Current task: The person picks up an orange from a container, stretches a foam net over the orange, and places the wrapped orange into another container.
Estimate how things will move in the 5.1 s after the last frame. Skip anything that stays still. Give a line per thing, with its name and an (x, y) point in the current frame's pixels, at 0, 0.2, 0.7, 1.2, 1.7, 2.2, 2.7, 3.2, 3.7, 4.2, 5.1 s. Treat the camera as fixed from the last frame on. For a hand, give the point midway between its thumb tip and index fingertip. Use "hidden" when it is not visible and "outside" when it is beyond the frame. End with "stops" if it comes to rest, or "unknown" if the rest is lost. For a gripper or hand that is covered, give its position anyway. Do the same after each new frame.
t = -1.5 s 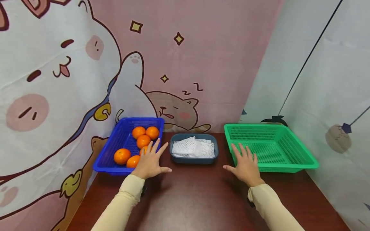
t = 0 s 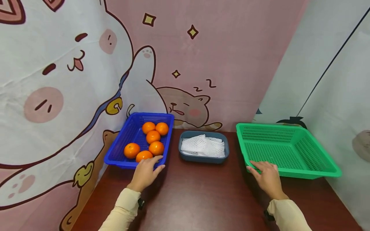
orange: (156, 148) (156, 148) (156, 148) (156, 148) (156, 148) (159, 148) (159, 144) (168, 134) (191, 157) (200, 179) (200, 186)
left hand: (167, 161) (165, 156) (162, 134) (163, 141) (164, 147) (165, 150) (164, 145) (173, 136) (197, 158) (206, 181) (207, 188)

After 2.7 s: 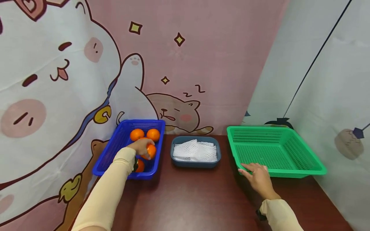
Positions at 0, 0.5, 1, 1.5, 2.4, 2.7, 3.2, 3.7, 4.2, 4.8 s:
orange: (150, 151) (158, 141) (182, 164) (192, 185) (193, 192) stops
left hand: (156, 152) (164, 142) (189, 165) (199, 187) (200, 194) (199, 191) (172, 170) (158, 172) stops

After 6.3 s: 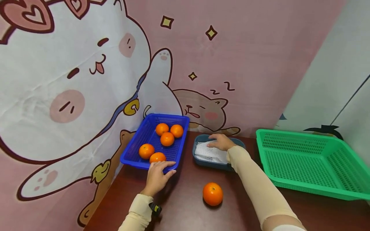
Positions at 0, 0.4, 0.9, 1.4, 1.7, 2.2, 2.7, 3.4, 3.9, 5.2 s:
white foam net: (208, 150) (209, 149) (207, 143) (211, 131) (216, 130) (224, 135) (226, 159) (219, 176) (219, 176) (220, 182)
left hand: (179, 168) (179, 167) (180, 167) (179, 168) (179, 168) (182, 166) (212, 166) (220, 169) (223, 175) (220, 177)
right hand: (212, 142) (214, 146) (215, 139) (223, 132) (228, 131) (234, 137) (237, 159) (228, 173) (216, 168) (232, 176)

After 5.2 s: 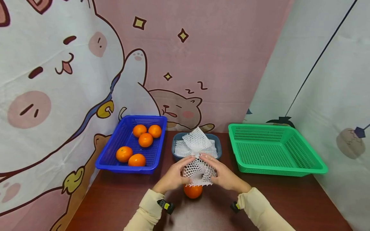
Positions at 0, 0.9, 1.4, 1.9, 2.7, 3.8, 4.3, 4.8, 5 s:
orange: (193, 190) (193, 187) (190, 182) (186, 164) (198, 170) (194, 173) (193, 173) (192, 169) (193, 169)
white foam net: (198, 171) (207, 168) (207, 170) (205, 171) (205, 181) (201, 167) (201, 165) (199, 164) (197, 166)
left hand: (199, 170) (200, 184) (196, 180) (190, 163) (201, 168) (197, 170) (197, 171) (191, 168) (192, 168)

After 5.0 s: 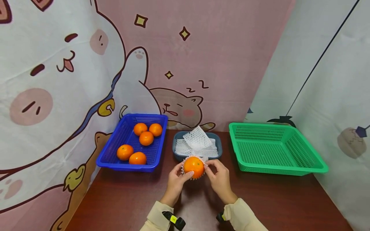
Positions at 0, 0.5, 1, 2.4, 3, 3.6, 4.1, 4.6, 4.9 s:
orange: (194, 167) (192, 168) (189, 165) (187, 168) (190, 169) (188, 168) (188, 168) (197, 181) (197, 179)
white foam net: (198, 164) (194, 161) (193, 161) (190, 164) (191, 165) (190, 166) (189, 168) (194, 182) (196, 181)
left hand: (193, 167) (193, 168) (188, 164) (192, 166) (191, 166) (191, 166) (190, 167) (198, 179) (198, 178)
right hand: (209, 165) (207, 164) (203, 170) (202, 172) (202, 168) (199, 175) (197, 179) (202, 174) (203, 175)

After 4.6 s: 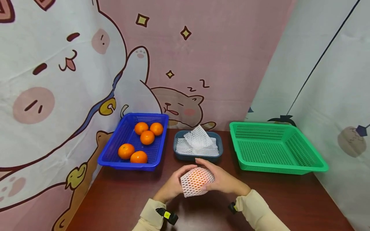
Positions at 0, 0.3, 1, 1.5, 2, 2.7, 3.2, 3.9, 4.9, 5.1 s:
orange: (198, 180) (198, 178) (198, 170) (198, 177) (200, 176) (200, 181) (201, 182) (215, 152) (245, 117) (248, 123)
white foam net: (195, 181) (197, 179) (195, 170) (196, 177) (197, 176) (197, 181) (198, 182) (212, 152) (243, 116) (245, 122)
left hand: (199, 177) (199, 176) (195, 168) (198, 175) (196, 173) (174, 164) (164, 163) stops
right hand: (203, 173) (204, 174) (203, 170) (201, 178) (201, 176) (201, 181) (201, 182) (217, 152) (249, 115) (251, 120)

